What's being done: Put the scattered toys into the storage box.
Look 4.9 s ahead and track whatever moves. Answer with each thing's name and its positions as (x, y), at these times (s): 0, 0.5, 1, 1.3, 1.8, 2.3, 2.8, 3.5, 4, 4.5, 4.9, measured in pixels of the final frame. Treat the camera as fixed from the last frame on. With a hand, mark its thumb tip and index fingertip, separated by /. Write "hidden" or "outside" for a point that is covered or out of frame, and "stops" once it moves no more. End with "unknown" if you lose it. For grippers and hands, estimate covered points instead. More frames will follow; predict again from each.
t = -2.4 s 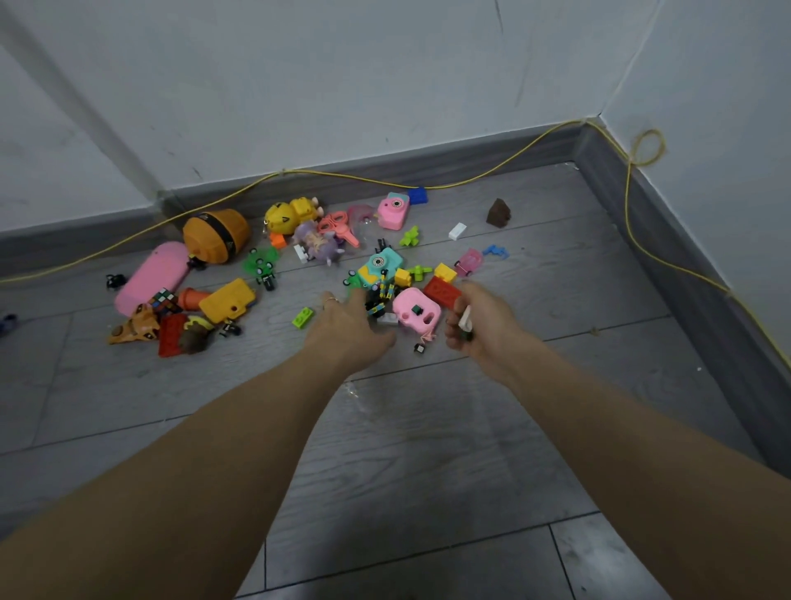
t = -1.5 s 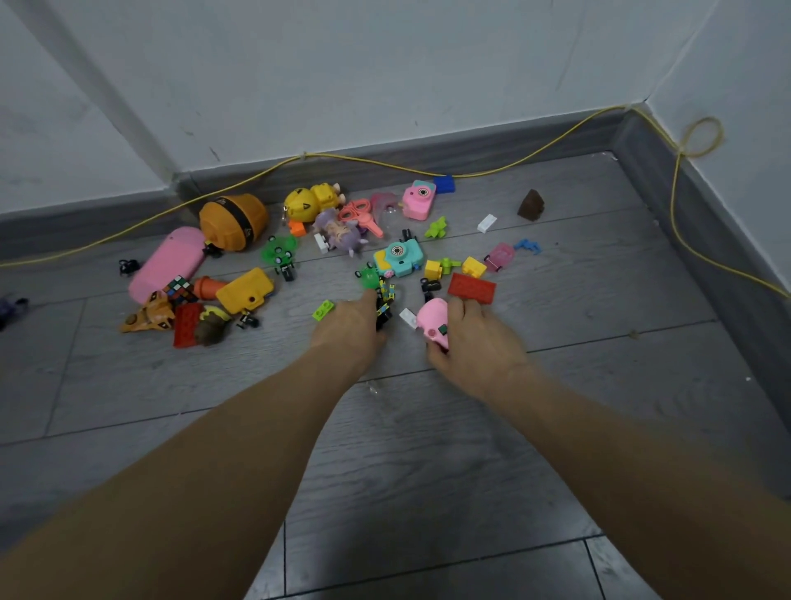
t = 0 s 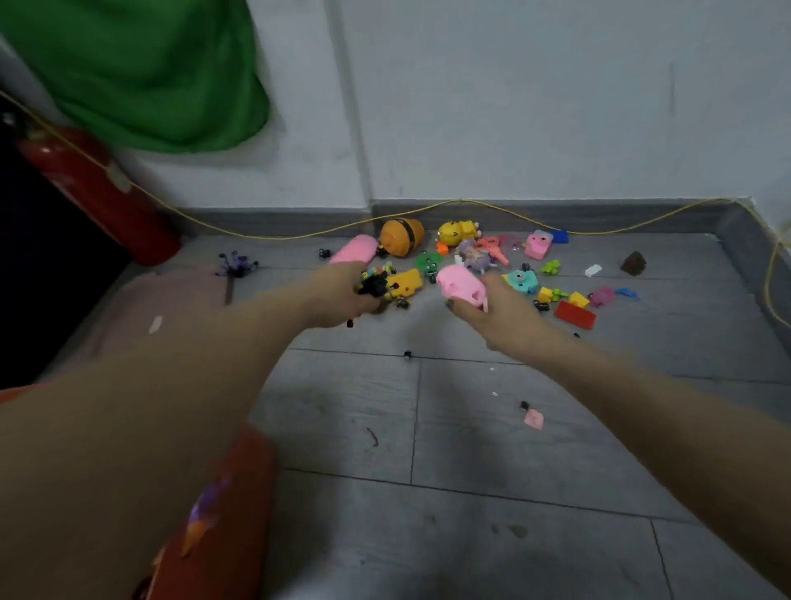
pink toy camera: (461, 286) (94, 359) (177, 427) stops
black and yellow beaded spinner: (373, 283) (219, 359) outside stops
red flat brick: (575, 315) (575, 315) (575, 315) (575, 315) (575, 315) (575, 315) (575, 315) (571, 313) (568, 310) (557, 308) (583, 316)
small pink and black piece: (533, 417) (533, 417) (533, 417) (533, 417) (533, 417) (513, 407) (515, 387) (551, 273) (567, 297) (581, 317) (591, 332)
right hand: (446, 298)/(465, 289) (14, 401)/(101, 379) (235, 290)/(270, 318) (439, 342)/(455, 326) (515, 409)/(539, 395) (507, 402)/(517, 395) (510, 390)/(523, 385) (538, 256)/(538, 255) (563, 304)/(587, 296) (549, 303)/(562, 313) (568, 302)/(567, 306)

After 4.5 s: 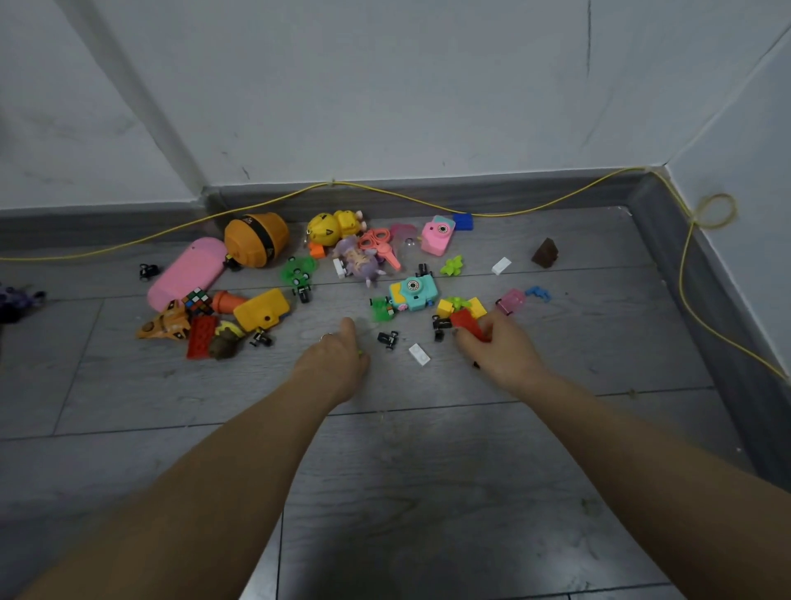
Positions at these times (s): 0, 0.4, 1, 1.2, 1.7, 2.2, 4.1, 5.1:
red flat brick: (467, 324) (496, 341) (479, 330) (473, 327) (461, 319) hidden outside hidden
small pink and black piece: (492, 353) (505, 363) hidden hidden hidden hidden hidden hidden
left hand: (364, 349)/(349, 335) (371, 317)/(362, 343) (398, 341)/(388, 328) (400, 348)/(390, 337) (413, 341)/(404, 343) (430, 350)/(404, 331) outside (218, 358)/(189, 296)
right hand: (456, 325)/(472, 332) (476, 331)/(475, 334) (473, 360)/(481, 364) (463, 344)/(465, 343) (445, 322)/(449, 325) (431, 320)/(453, 305) outside (212, 366)/(196, 303)

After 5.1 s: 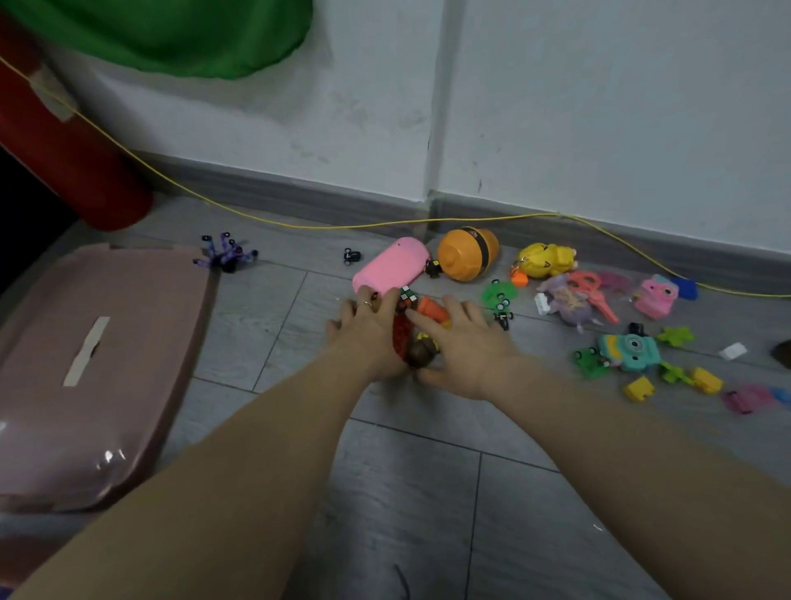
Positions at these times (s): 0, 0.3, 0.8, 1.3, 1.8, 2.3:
brown-haired figurine: (421, 349) (428, 359) (470, 392) (527, 407) (488, 394) (482, 406)
small puzzle cube: (407, 299) (407, 299) (397, 319) (412, 339) (409, 426) (409, 427)
orange patterned toy: hidden hidden (410, 369) (406, 377) (391, 462) (408, 457)
red flat brick: (402, 334) (402, 334) (454, 371) (523, 381) (489, 383) (482, 390)
left hand: (413, 363)/(396, 293) (387, 362)/(386, 305) (412, 383)/(408, 321) (414, 389)/(406, 338) (381, 482)/(419, 385) (414, 464)/(411, 420)
right hand: (413, 371)/(409, 303) (425, 375)/(423, 325) (463, 410)/(473, 374) (513, 427)/(551, 411) (471, 419)/(504, 406) (472, 425)/(503, 412)

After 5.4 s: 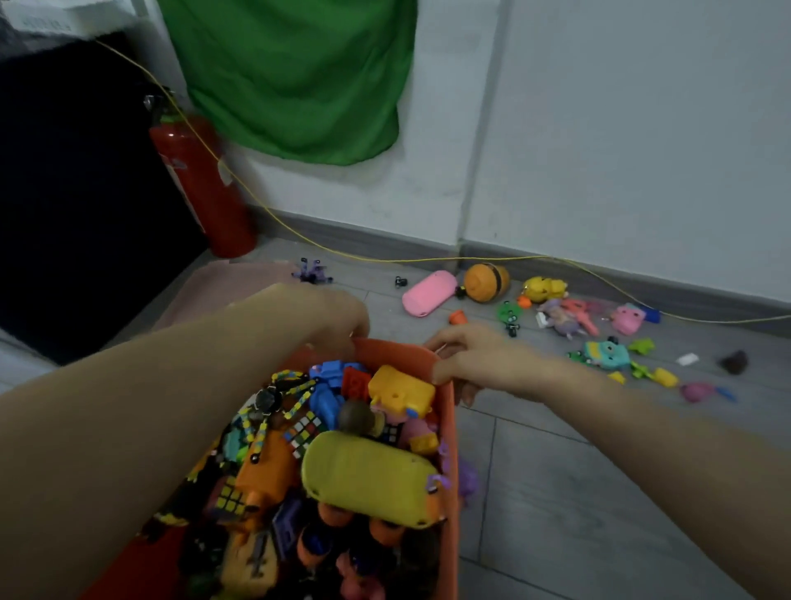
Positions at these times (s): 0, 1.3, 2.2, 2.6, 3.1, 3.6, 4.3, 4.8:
orange storage box: (309, 482) (454, 349) stops
small orange cup: (459, 318) (470, 321) (459, 307) (452, 298) (369, 410) hidden hidden hidden
translucent green toy: (509, 312) (509, 312) (525, 300) (521, 259) (562, 429) hidden hidden hidden
small blue piece: (726, 395) (726, 395) (726, 395) hidden hidden hidden hidden (705, 385)
small green translucent piece: (582, 357) (582, 357) (582, 357) (582, 357) (582, 357) (592, 360) (605, 366) hidden
left hand: (348, 348)/(346, 344) (485, 317)/(460, 266) (489, 290)/(477, 299) (471, 292)/(460, 301) (517, 278)/(504, 278) (615, 365)/(585, 309) (620, 378)/(579, 336) (628, 386)/(621, 335)
right hand: (435, 378)/(421, 359) (495, 330)/(507, 287) (514, 299)/(523, 296) (507, 233)/(508, 239) (575, 268)/(568, 279) (663, 382)/(688, 354) (683, 382)/(705, 375) (666, 398)/(680, 399)

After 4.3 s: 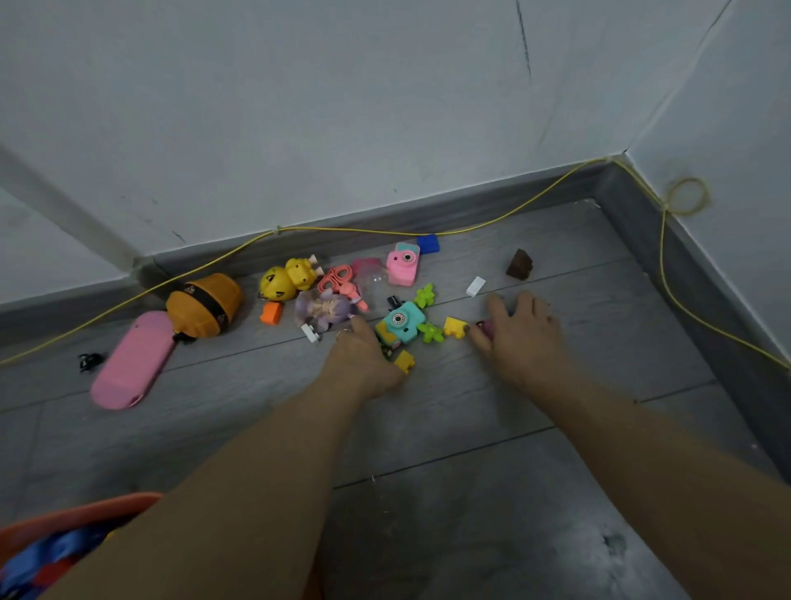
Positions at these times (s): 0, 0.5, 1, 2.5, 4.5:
teal toy camera: (402, 322) (402, 322) (402, 322) (429, 326) hidden
lime green leaf piece: (431, 333) (431, 333) (431, 333) (480, 307) hidden
left hand: (407, 360)/(353, 320) (420, 363)/(394, 299) (386, 356)/(375, 316) (425, 343)/(416, 299) outside
right hand: (473, 324)/(495, 299) (464, 351)/(479, 343) (477, 334)/(476, 314) (475, 313)/(487, 300) outside

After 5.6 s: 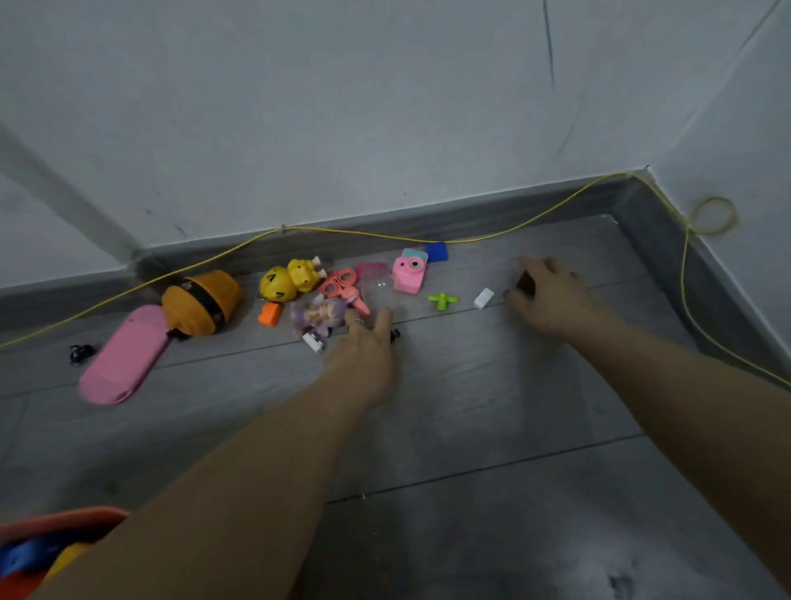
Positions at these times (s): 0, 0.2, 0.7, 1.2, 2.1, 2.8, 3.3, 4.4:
lime green cross piece: (442, 299) (442, 299) (442, 299) (442, 299) (444, 308) (410, 307) (385, 306) (268, 335)
dark brown rock piece: (525, 285) (540, 288) (516, 299) (491, 310) hidden hidden (400, 315) (277, 358)
small white brick: (483, 297) (483, 297) (486, 295) (478, 297) hidden hidden (395, 323) (304, 350)
purple doll: (320, 315) (320, 315) (320, 315) (320, 315) (337, 317) (343, 330) (330, 337) (141, 317)
coral toy scissors: (345, 289) (345, 289) (345, 289) (345, 289) (345, 289) (345, 289) (345, 289) (233, 265)
left hand: (389, 353)/(382, 314) (391, 353)/(390, 324) (424, 356)/(426, 340) (411, 360)/(420, 333) (319, 328)/(306, 290) (342, 354)/(315, 321) (329, 361)/(307, 345) (116, 379)/(89, 369)
right hand: (509, 294)/(523, 266) (528, 295)/(539, 290) (478, 302)/(493, 276) (481, 284)/(472, 291) (430, 312)/(435, 304) (388, 283)/(389, 269) (378, 294)/(376, 289) (243, 319)/(240, 316)

